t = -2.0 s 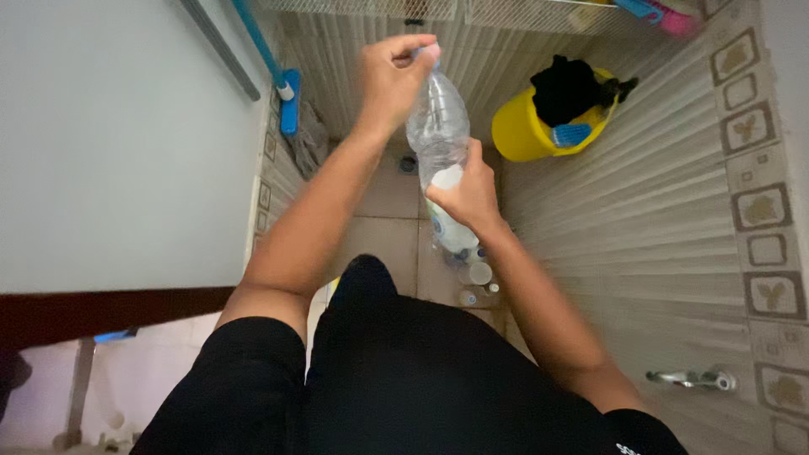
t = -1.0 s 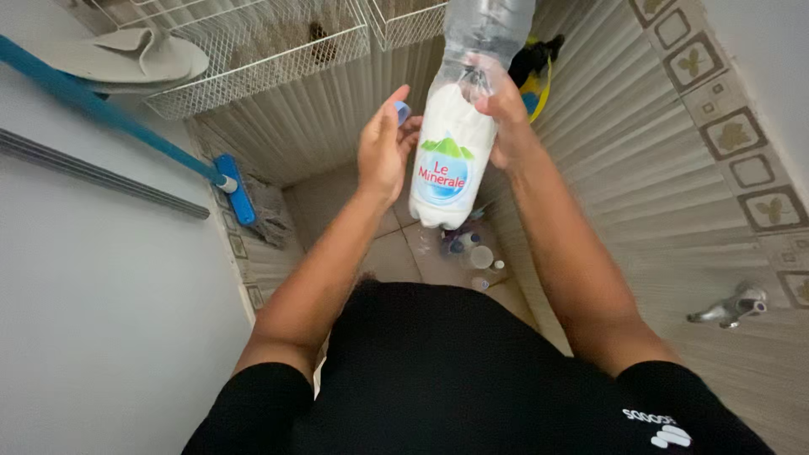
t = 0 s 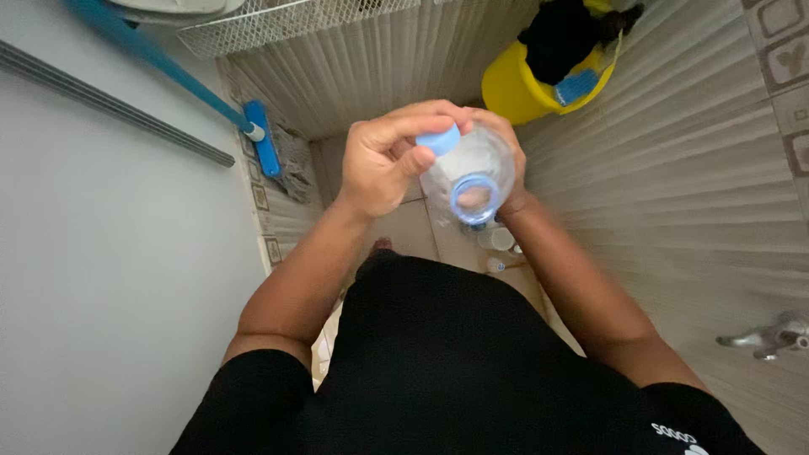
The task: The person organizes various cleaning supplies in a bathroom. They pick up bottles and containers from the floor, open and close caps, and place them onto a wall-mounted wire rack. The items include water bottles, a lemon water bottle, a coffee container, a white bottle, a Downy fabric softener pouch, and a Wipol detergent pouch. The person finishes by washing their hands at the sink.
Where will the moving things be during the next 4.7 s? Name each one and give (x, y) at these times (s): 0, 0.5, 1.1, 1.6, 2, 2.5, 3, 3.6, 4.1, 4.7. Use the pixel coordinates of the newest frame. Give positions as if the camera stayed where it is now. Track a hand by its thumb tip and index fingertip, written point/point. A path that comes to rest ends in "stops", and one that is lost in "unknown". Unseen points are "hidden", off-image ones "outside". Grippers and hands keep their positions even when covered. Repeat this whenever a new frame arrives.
large Le Minerale bottle with white powder: (469, 171) (448, 133) (430, 146) (411, 155) (405, 177) (409, 158) (422, 106) outside outside outside
light blue bottle cap: (437, 139) (416, 22) (410, 14) (384, 29) (373, 77) (378, 53) outside outside outside outside
left hand: (428, 158)/(448, 125) (411, 30)/(415, 3) (409, 9)/outside (379, 14)/(392, 4) (357, 69)/(392, 52) (371, 51)/(392, 44) (379, 66)/(394, 26) (374, 7)/outside outside outside
right hand: (457, 184)/(470, 125) (452, 179)/(450, 107) (444, 177)/(427, 123) (427, 183)/(405, 131) (429, 201)/(395, 156) (431, 184)/(399, 137) (440, 124)/(414, 81) outside outside outside

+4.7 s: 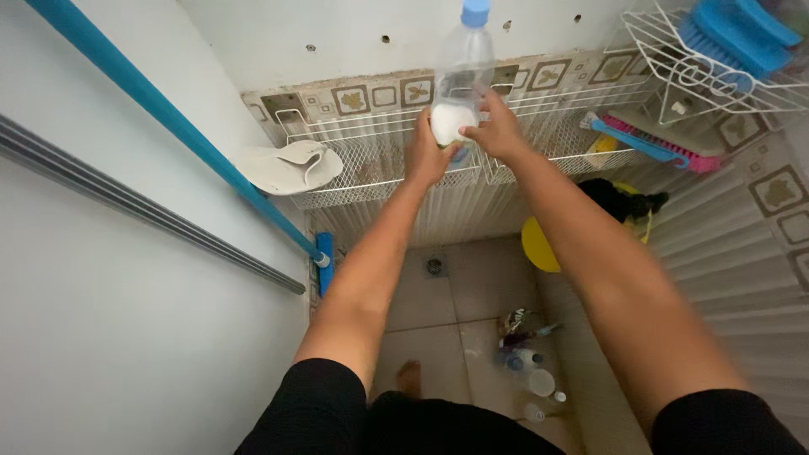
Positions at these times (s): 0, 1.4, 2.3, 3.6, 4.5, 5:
large Le Minerale bottle with white powder: (460, 91) (534, 273) (534, 273) (534, 273) hidden hidden
blue-tinted bottle in plastic wrap: (514, 363) (514, 363) (514, 363) (623, 447) outside outside
dark blue bottle cap: hidden hidden (542, 444) (678, 393) (488, 428) outside
left hand: (460, 148)/(427, 108) outside outside/(526, 451) outside/(601, 454) outside outside
right hand: (461, 132)/(478, 84) outside outside outside outside outside

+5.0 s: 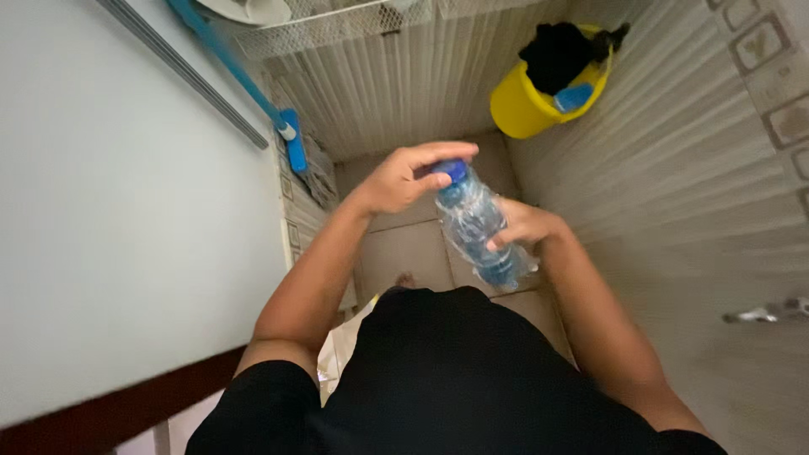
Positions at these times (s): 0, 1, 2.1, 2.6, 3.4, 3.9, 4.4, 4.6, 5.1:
blue-tinted bottle in plastic wrap: (478, 225) (447, 184) (451, 195) (450, 197) (439, 178) (425, 191) (414, 201) (394, 203) (340, 15)
dark blue bottle cap: (451, 169) (419, 166) (414, 136) (418, 161) (416, 114) (396, 131) (391, 147) (371, 156) outside
left hand: (450, 177)/(467, 151) (424, 176)/(412, 151) (410, 145)/(411, 123) (413, 177)/(431, 150) (421, 111)/(418, 102) (393, 127)/(402, 117) (403, 203)/(381, 170) (402, 212)/(372, 185) (356, 16)/outside
right hand: (488, 249)/(455, 213) (455, 200)/(458, 160) (445, 218)/(445, 173) (449, 220)/(448, 177) (427, 197)/(429, 149) (414, 210)/(406, 179) (401, 221)/(403, 184) (388, 216)/(392, 167) (362, 53)/outside

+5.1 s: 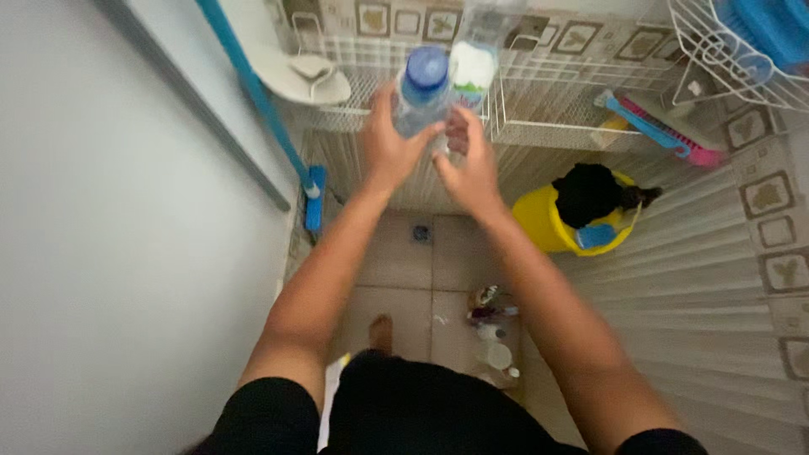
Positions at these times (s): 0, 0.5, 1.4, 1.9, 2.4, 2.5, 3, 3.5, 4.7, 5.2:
blue-tinted bottle in plastic wrap: (421, 101) (413, 24) hidden hidden hidden hidden hidden hidden hidden hidden
dark blue bottle cap: (427, 67) outside hidden hidden hidden hidden hidden hidden hidden hidden
clear bottle of yellowish liquid: (483, 382) (483, 382) (483, 382) (483, 382) (483, 382) (483, 382) (479, 382) (549, 369) (478, 288) (398, 241)
white bottle cap with blue top: hidden hidden (484, 385) (484, 385) (484, 385) (484, 385) (479, 386) (570, 349) (550, 222) (414, 161)
left hand: (443, 128)/(401, 82) (427, 56)/(390, 15) (546, 399)/(560, 365) (525, 431)/(535, 405) (472, 380)/(483, 374) (468, 379)/(480, 372) (471, 381)/(487, 370) (550, 402)/(548, 371) (438, 408)/(410, 305) (349, 304)/(385, 273)
right hand: (436, 155)/(457, 108) (408, 77)/(413, 55) outside outside (483, 395)/(500, 393) (476, 390)/(494, 386) (482, 386)/(491, 382) (562, 397)/(598, 380) (452, 309)/(466, 262) (379, 262)/(390, 219)

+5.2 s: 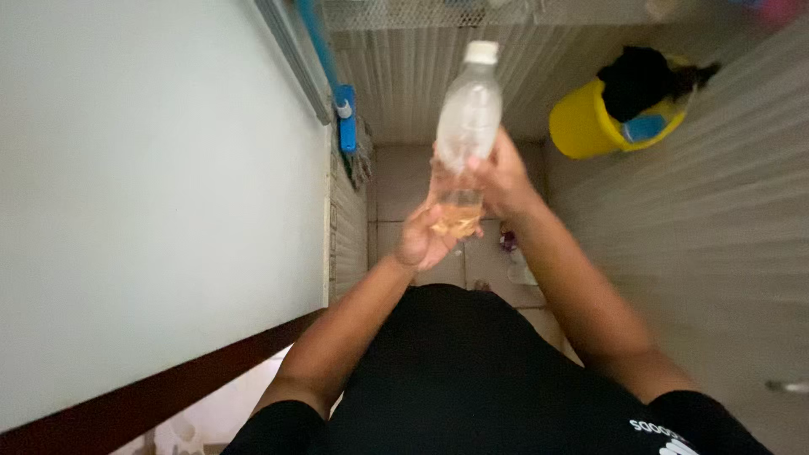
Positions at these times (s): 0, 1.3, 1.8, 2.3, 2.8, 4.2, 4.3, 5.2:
clear bottle of yellowish liquid: (466, 145) (475, 186) (460, 164) (470, 168) (467, 190) (518, 175) (514, 171) (487, 157)
white bottle cap with blue top: (482, 53) (469, 124) (447, 126) (465, 133) (448, 166) (477, 172) (473, 169) (458, 138)
left hand: (437, 208)/(461, 177) (462, 124)/(483, 106) (460, 128)/(447, 116) (465, 154)/(469, 123) (460, 175)/(443, 161) (483, 173)/(494, 158) (481, 171)/(488, 154) (471, 150)/(456, 124)
right hand: (465, 158)/(460, 121) (485, 212)/(457, 180) (445, 187)/(474, 144) (459, 193)/(474, 146) (469, 218)/(465, 170) (486, 183)/(517, 145) (487, 188)/(518, 140) (474, 182)/(499, 132)

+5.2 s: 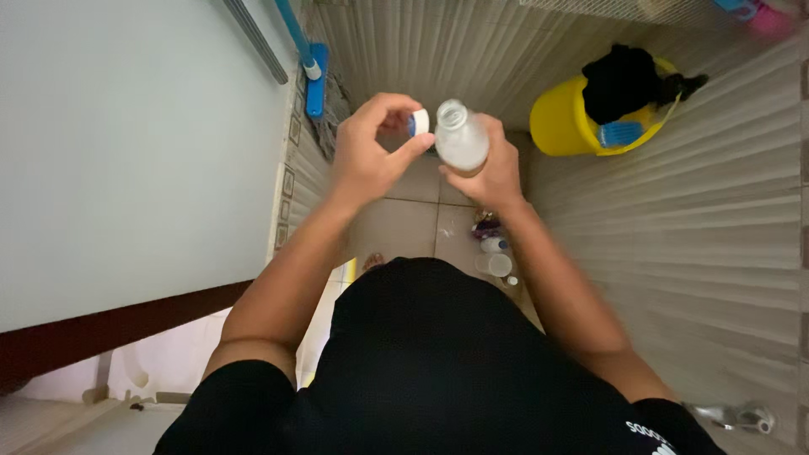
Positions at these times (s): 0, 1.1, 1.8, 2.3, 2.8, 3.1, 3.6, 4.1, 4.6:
clear bottle of yellowish liquid: (461, 142) (450, 155) (451, 152) (446, 175) (458, 136) (451, 146) (458, 150) (438, 40) outside
white bottle cap with blue top: (418, 123) (427, 135) (438, 95) (427, 96) (450, 62) (449, 72) (459, 71) outside outside
left hand: (429, 139)/(414, 107) (436, 154)/(442, 131) (447, 104)/(443, 88) (406, 89)/(434, 70) (455, 60)/(465, 61) (439, 65)/(457, 64) (425, 84)/(453, 64) (454, 79)/(420, 32) outside
right hand: (441, 170)/(473, 117) (441, 177)/(460, 133) (430, 175)/(453, 128) (456, 197)/(418, 180) (441, 156)/(449, 116) (439, 163)/(436, 132) (452, 162)/(439, 136) (419, 72)/(439, 16) outside

